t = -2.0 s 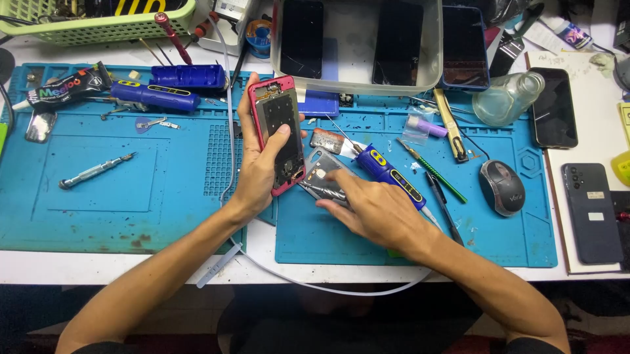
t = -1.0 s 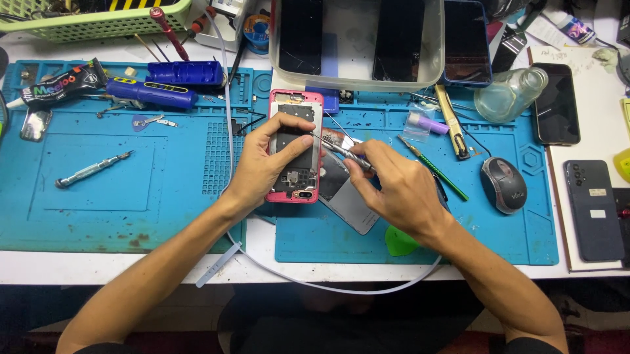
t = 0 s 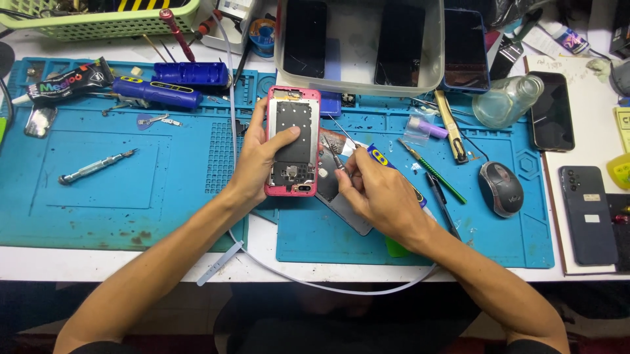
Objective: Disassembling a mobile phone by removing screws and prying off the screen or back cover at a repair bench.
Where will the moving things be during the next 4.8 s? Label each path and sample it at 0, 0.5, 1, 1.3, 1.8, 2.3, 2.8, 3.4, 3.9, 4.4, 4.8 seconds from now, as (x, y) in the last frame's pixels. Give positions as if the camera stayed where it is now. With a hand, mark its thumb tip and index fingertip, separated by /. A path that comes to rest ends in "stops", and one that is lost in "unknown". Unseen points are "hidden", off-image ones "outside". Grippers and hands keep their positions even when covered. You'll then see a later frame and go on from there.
phone body with screen and battery: (293, 142) (277, 135) (299, 138) (308, 145) (304, 146) (308, 150) (310, 151) (308, 150) (310, 148) (322, 155) (308, 148)
red phone frame: (292, 142) (275, 135) (307, 138) (322, 145) (314, 147) (308, 150) (309, 151) (313, 150) (326, 149) (338, 155) (325, 150)
silver precision screwdriver with black cap: (340, 164) (330, 190) hidden hidden hidden hidden hidden hidden hidden hidden hidden
left hand: (296, 130)/(282, 92) (268, 124)/(272, 90) (319, 148)/(281, 71) (330, 160)/(287, 85) (322, 158)/(285, 90) (317, 160)/(294, 90) (316, 165)/(301, 98) (322, 162)/(297, 94) (335, 168)/(287, 92) (346, 177)/(299, 92) (332, 164)/(279, 87)
right hand: (340, 176)/(346, 176) (328, 193)/(338, 187) (326, 195)/(316, 156) (324, 194)/(311, 169) (325, 197)/(315, 167) (317, 203)/(313, 162) (320, 204)/(315, 162) (320, 203)/(315, 160) (327, 200)/(317, 162) (335, 182)/(317, 166) (328, 193)/(312, 164)

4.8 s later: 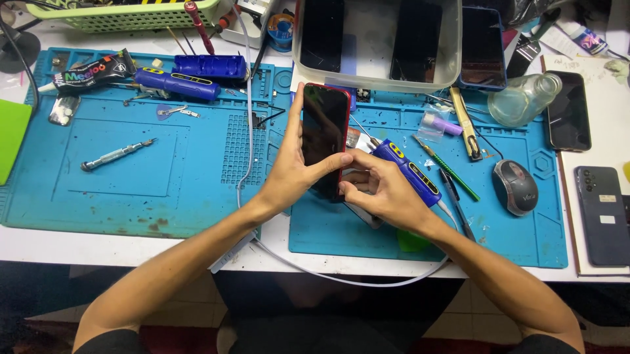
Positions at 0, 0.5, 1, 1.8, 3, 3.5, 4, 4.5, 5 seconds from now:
phone body with screen and battery: (324, 141) (330, 143) (342, 149) (340, 149) (344, 163) (328, 117) (345, 147) (354, 171) (347, 156)
red phone frame: (341, 143) (348, 144) (358, 149) (359, 141) (358, 152) (348, 114) (369, 145) (380, 172) (369, 160)
left hand: (348, 156)/(298, 80) (351, 157)/(301, 80) (348, 157)/(323, 89) (336, 174)/(348, 104) (323, 180)/(365, 143) (313, 128)/(297, 82) (328, 149)/(324, 97) (336, 167)/(341, 117) (329, 151)/(333, 103)
right hand: (341, 186)/(326, 157) (345, 186)/(335, 162) (362, 168)/(357, 133) (374, 148)/(363, 126) (385, 167)/(363, 153) (366, 159)/(354, 136) (371, 155)/(366, 116) (391, 131)/(383, 117) (392, 131)/(375, 110)

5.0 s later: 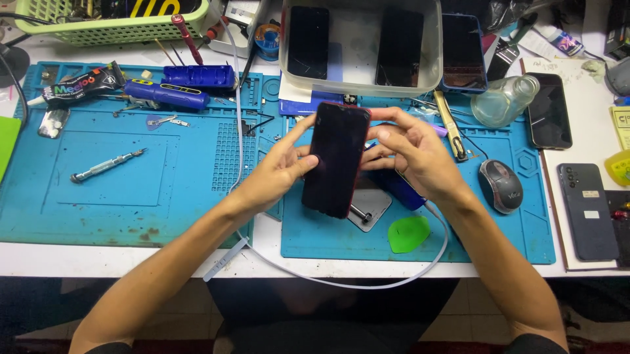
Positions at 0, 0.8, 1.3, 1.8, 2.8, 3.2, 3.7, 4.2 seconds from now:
phone body with screen and battery: (336, 159) (313, 143) (311, 143) (304, 143) (298, 139) (284, 138) (269, 128) (274, 132)
red phone frame: (357, 162) (322, 140) (321, 134) (321, 136) (338, 123) (336, 120) (393, 95) (390, 99)
left hand: (318, 155)/(320, 108) (322, 154)/(298, 95) (328, 167)/(298, 90) (321, 168)/(297, 96) (310, 166)/(299, 96) (285, 162)/(302, 129) (267, 153)/(291, 98) (273, 156)/(292, 107)
right hand: (377, 134)/(361, 114) (322, 196)/(320, 130) (327, 189)/(320, 126) (334, 185)/(321, 128) (365, 166)/(342, 123) (369, 151)/(340, 123) (410, 109)/(402, 89) (368, 133)/(390, 94)

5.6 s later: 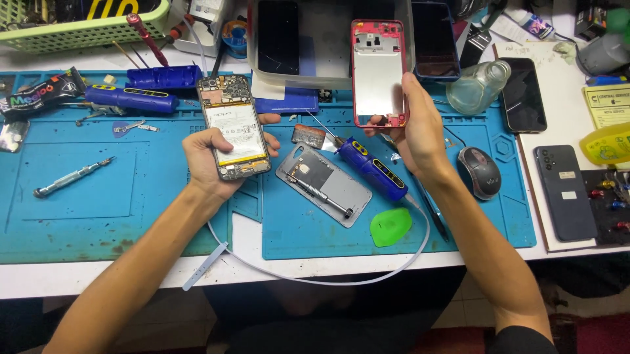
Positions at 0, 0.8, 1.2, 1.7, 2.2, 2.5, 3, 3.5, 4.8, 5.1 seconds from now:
phone body with screen and battery: (234, 127) (241, 130) (246, 131) (245, 131) (245, 131) (243, 131) (228, 122) (274, 145) (289, 168) (290, 168)
red phone frame: (380, 74) (348, 82) (347, 38) (321, 39) stops
grey phone back cover: (324, 185) (324, 185) (324, 185) (324, 185) (324, 185) (324, 185) (314, 194) (338, 33) (321, 33) (321, 33)
silver precision screwdriver with black cap: (319, 194) (319, 194) (319, 194) (319, 194) (306, 190) (319, 164) (337, 161) outside (360, 14) (341, 72)
left hand: (227, 146)/(246, 101) (235, 145)/(255, 108) (244, 131)/(264, 117) (243, 126)/(263, 116) (243, 123)/(262, 111) (239, 122)/(258, 110) (221, 112)/(238, 97) (273, 135)/(276, 125) (287, 158)/(284, 116) (291, 147)/(292, 117)
right hand: (408, 74)/(389, 73) (369, 98)/(364, 81) (368, 48)/(369, 35) (334, 44)/(351, 25) (321, 205)/(323, 195) (316, 178)/(335, 179) (332, 185)/(339, 177) (357, 26)/(361, 30) (364, 12)/(359, 49) (329, 60)/(323, 76)

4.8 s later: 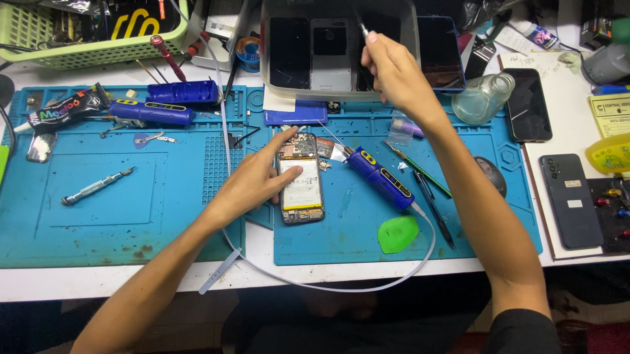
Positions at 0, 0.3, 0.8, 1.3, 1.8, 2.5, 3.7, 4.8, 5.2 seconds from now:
grey phone back cover: (331, 55) (331, 55) (331, 55) (329, 55) (336, 47) (341, 118) (331, 126) stops
silver precision screwdriver with black cap: (368, 39) (349, 93) (285, 125) (275, 123) (286, 103) (305, 60) (302, 57) (302, 49) (301, 49)
left hand: (299, 171)/(295, 130) (302, 161)/(303, 131) (294, 149)/(299, 115) (284, 143)/(290, 122) (292, 119)/(301, 114) (304, 70)/(321, 68) (307, 58)/(314, 37) (300, 53)/(310, 39) (299, 52)/(310, 38)
right hand: (372, 34)/(367, 67) (339, 79)/(333, 93) (297, 89)/(307, 97) (319, 66)/(354, 58) (359, 45)/(355, 46) (346, 104)/(345, 104) (314, 40)/(314, 41) (331, 52)/(330, 53) (332, 59)/(332, 63)

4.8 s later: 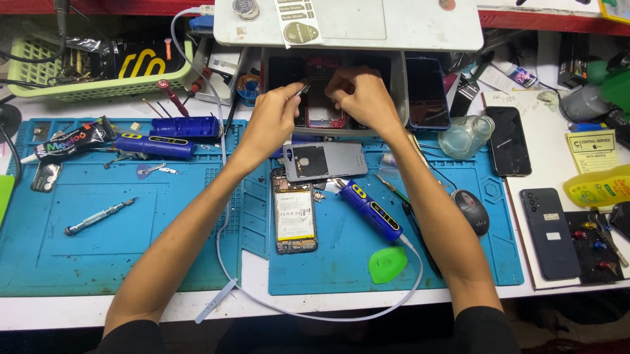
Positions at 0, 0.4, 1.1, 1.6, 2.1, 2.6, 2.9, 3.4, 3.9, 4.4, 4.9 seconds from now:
grey phone back cover: (325, 161) (325, 161) (325, 161) (325, 161) (325, 161) (325, 161) (325, 161) (325, 161) (323, 164) (326, 166) (332, 124)
silver precision screwdriver with black cap: (299, 92) (299, 92) (299, 92) (301, 91) (304, 89) (305, 93) (304, 93) (300, 101) (295, 93) (292, 108) (272, 96)
left hand: (297, 97)/(307, 84) (296, 96)/(306, 83) (296, 97)/(308, 79) (297, 99)/(308, 83) (299, 101)/(308, 81) (298, 100)/(308, 86) (298, 99)/(306, 85) (309, 98)/(317, 92) (299, 90)/(304, 102) (298, 96)/(319, 98) (278, 81)/(290, 81)
right hand: (326, 93)/(325, 94) (328, 96)/(328, 99) (317, 87)/(314, 90) (303, 93)/(307, 97) (304, 92)/(315, 100) (325, 91)/(321, 90) (331, 93)/(331, 92) (335, 93)/(334, 95) (320, 172)/(322, 171) (330, 179)/(316, 143) (346, 106)/(343, 103)

